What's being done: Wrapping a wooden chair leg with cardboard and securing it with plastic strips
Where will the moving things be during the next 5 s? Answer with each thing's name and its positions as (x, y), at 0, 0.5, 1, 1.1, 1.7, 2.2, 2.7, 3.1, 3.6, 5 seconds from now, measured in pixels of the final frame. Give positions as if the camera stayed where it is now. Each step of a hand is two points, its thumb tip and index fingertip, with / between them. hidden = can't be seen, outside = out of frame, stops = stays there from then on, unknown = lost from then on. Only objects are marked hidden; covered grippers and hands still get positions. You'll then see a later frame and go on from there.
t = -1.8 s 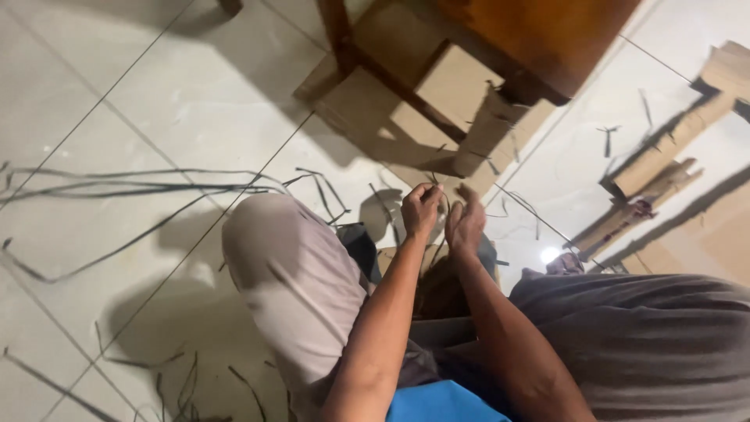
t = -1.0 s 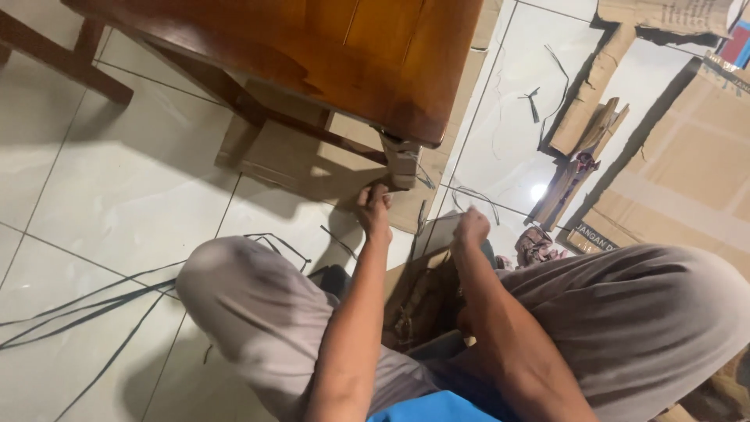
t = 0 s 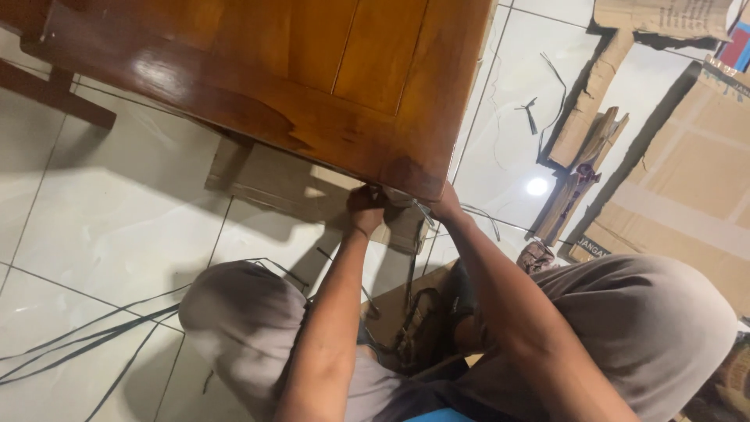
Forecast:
short gray plastic strip: (415, 205) (412, 204) (406, 230) (406, 232) (403, 233) (404, 232) (414, 235) (414, 237) (408, 229) (409, 221)
left hand: (382, 192)/(381, 195) (385, 205)/(384, 208) (404, 222)/(400, 226) (404, 221)/(401, 225) (404, 225)/(402, 231) (401, 234)/(402, 232) (405, 230)/(405, 226) (406, 230)/(402, 224) (408, 227)/(406, 225) (400, 219)/(397, 219)
right hand: (425, 192)/(427, 191) (425, 207)/(425, 210) (405, 237)/(404, 241) (402, 240)/(401, 245) (403, 240)/(406, 239) (407, 240)/(408, 242) (423, 244)/(424, 245) (424, 247)/(424, 244) (414, 241)/(412, 234) (408, 223)/(411, 218)

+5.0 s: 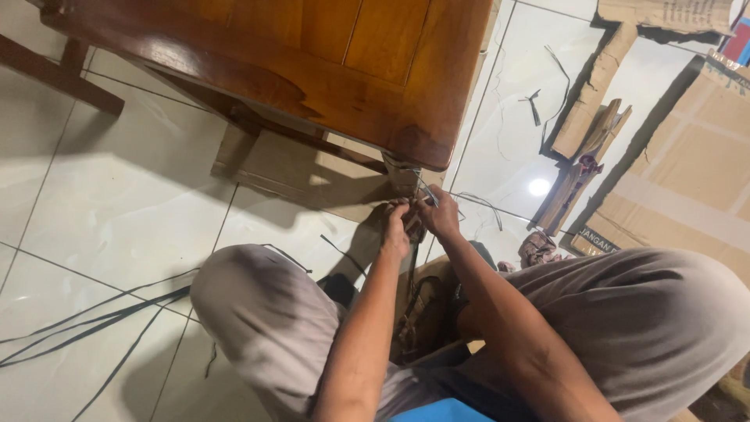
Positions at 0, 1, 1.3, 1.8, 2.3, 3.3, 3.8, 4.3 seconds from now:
left hand: (407, 200)/(405, 201) (407, 204)/(409, 207) (404, 207)/(408, 206) (409, 206)/(417, 197) (401, 211)/(411, 205) (398, 216)/(407, 216) (407, 218)/(408, 219) (408, 210)/(407, 216)
right hand: (416, 203)/(419, 198) (425, 202)/(428, 201) (428, 204)/(431, 186) (424, 210)/(423, 190) (421, 216)/(418, 209) (423, 210)/(423, 207) (415, 211)/(411, 206) (413, 212)/(414, 208)

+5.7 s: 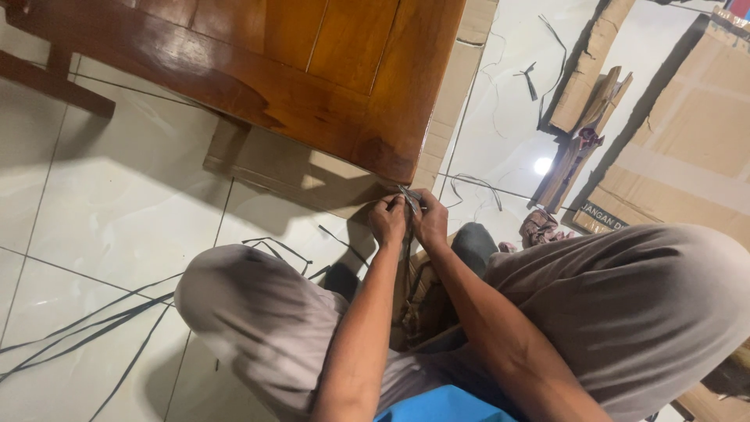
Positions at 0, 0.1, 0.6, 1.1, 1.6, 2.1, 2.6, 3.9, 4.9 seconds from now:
left hand: (402, 197)/(402, 198) (401, 198)/(401, 198) (399, 202)/(403, 194) (402, 204)/(404, 198) (402, 203)/(404, 201) (400, 201)/(402, 201) (391, 199)/(389, 199) (395, 198)/(394, 197) (379, 191)/(381, 188)
right hand: (413, 201)/(408, 194) (411, 202)/(408, 195) (406, 201)/(408, 196) (410, 200)/(409, 194) (410, 203)/(407, 196) (412, 203)/(407, 199) (425, 197)/(424, 197) (422, 195)/(422, 201) (434, 174)/(433, 176)

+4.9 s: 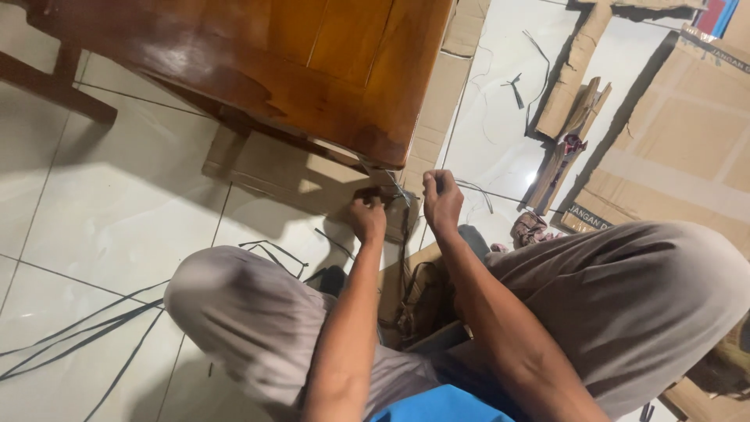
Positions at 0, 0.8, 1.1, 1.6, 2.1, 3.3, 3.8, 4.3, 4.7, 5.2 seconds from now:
wooden chair: (270, 68) (270, 68) (281, 43) (270, 35) (281, 8) outside (280, 16) stops
cardboard leg wrap: (388, 182) (388, 182) (362, 167) (356, 172) (404, 111) (458, 70) (469, 80) stops
short gray plastic strip: (401, 192) hidden hidden hidden (408, 133) (455, 93) (469, 99) stops
long thin plastic strip: (547, 70) (547, 70) (547, 70) (547, 70) (547, 70) (547, 70) (547, 70) (547, 70) (536, 95) (471, 145)
flat cardboard sheet: (311, 176) (311, 176) (311, 176) (311, 176) (318, 121) (368, 117) (377, 141) stops
left hand: (374, 194)/(376, 191) (289, 115)/(286, 109) (205, 87)/(214, 77) (187, 78)/(198, 82) (184, 81)/(144, 67) (241, 133)/(222, 122) (286, 150)/(258, 168) (427, 203)/(424, 196) (433, 209)/(434, 203) (463, 191)/(458, 188)
right hand: (427, 176)/(427, 179) (368, 168)/(437, 94) (385, 138)/(441, 79) (389, 143)/(439, 83) (466, 52)/outside outside (575, 44)/(541, 40) (504, 148)/(512, 140) (515, 140)/(522, 131) (467, 200)/(464, 196)

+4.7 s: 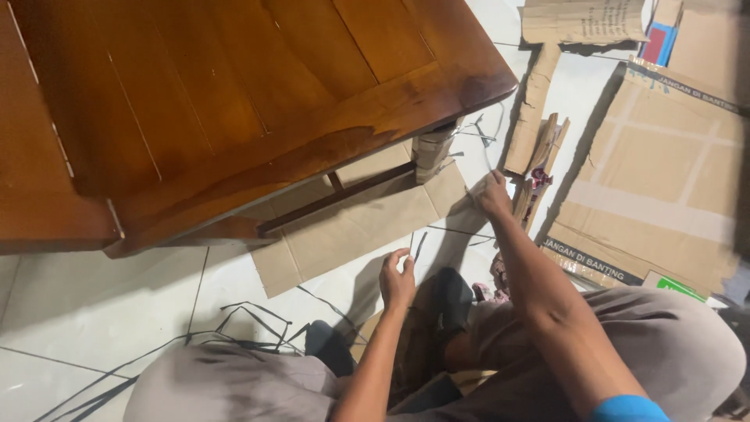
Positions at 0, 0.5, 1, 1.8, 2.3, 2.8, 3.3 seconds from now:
cardboard leg wrap: (432, 152) (432, 152) (432, 152) (432, 152) (431, 155) (430, 129) (437, 121)
long thin plastic strip: (495, 147) (440, 223) (452, 264) (458, 179) (456, 152) (461, 107) (456, 123)
left hand: (409, 258)/(410, 251) (437, 239)/(432, 233) (440, 238)/(444, 241) (275, 225)/(272, 230) (232, 218)/(211, 213) (241, 231)/(236, 227) (269, 237)/(247, 244)
right hand: (481, 177)/(487, 167) (442, 249)/(438, 245) (462, 239)/(433, 243) (419, 160)/(457, 124) (436, 150)/(463, 130) (434, 123)/(460, 100) (431, 124)/(452, 103)

